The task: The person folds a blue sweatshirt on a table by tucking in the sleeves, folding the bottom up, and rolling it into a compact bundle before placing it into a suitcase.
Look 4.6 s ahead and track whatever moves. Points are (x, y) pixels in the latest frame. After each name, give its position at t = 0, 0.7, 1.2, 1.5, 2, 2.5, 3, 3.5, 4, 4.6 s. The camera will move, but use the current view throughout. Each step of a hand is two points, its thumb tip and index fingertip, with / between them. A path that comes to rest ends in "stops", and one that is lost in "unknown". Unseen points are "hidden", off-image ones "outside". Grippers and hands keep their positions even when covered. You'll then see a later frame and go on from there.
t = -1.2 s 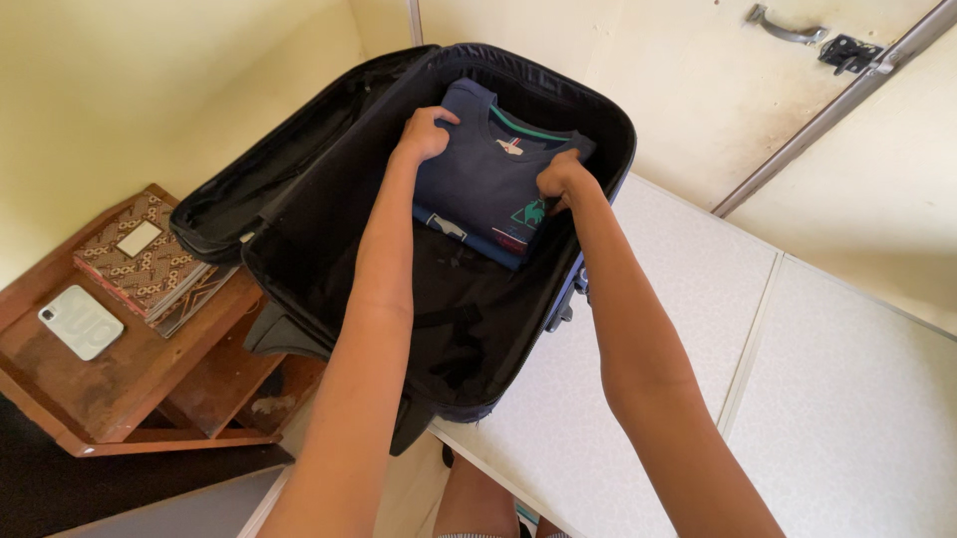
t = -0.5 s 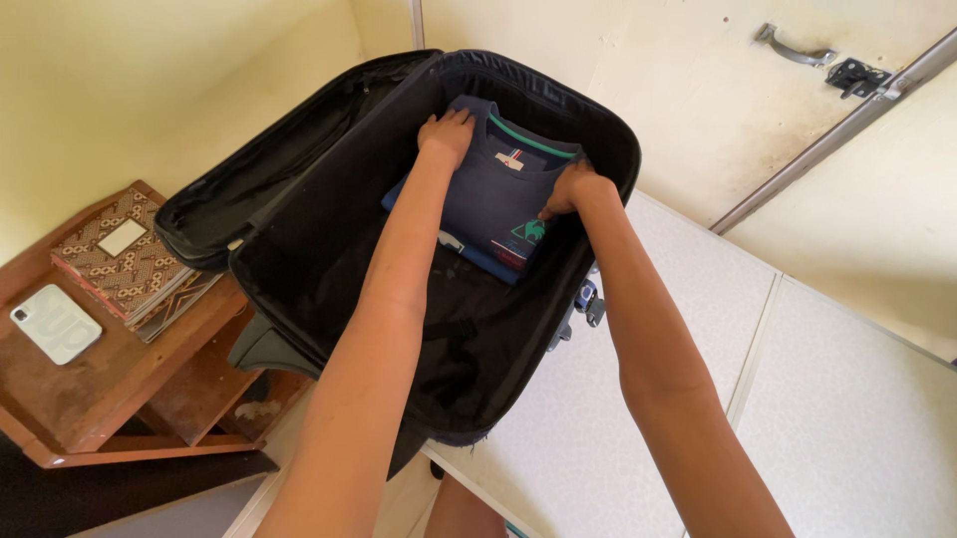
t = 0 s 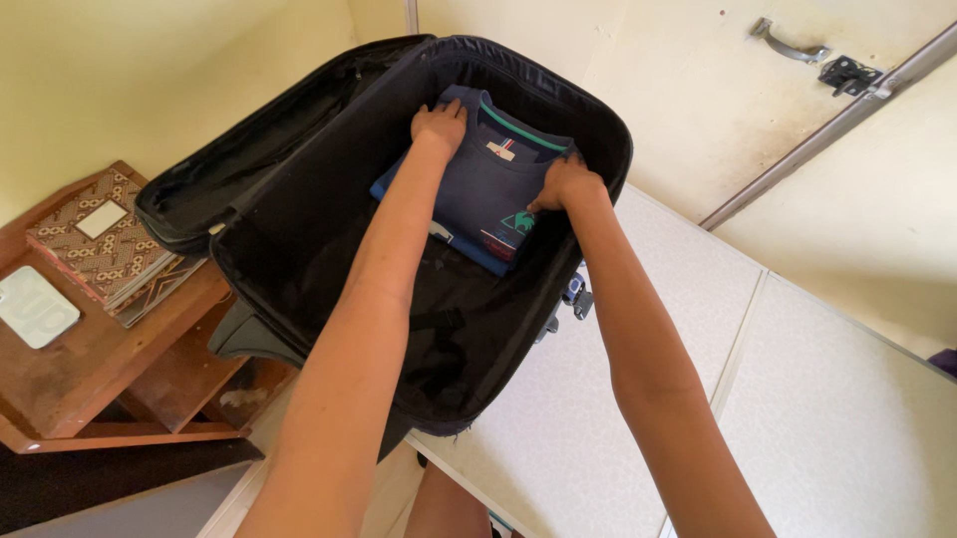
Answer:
left hand: (453, 128)/(463, 104) (416, 177)/(426, 155) (417, 186)/(426, 166) (414, 182)/(408, 177) (444, 240)/(439, 240) (448, 336)/(433, 332) (428, 368)/(418, 364) (418, 402)/(409, 398) (460, 473)/(450, 468) outside
right hand: (528, 216)/(566, 163) (515, 224)/(516, 209) (514, 231)/(517, 210) (518, 227)/(524, 211) (484, 255)/(495, 257) (503, 347)/(520, 347) (550, 413)/(566, 424) (573, 459)/(594, 470) (606, 506)/(626, 517) outside

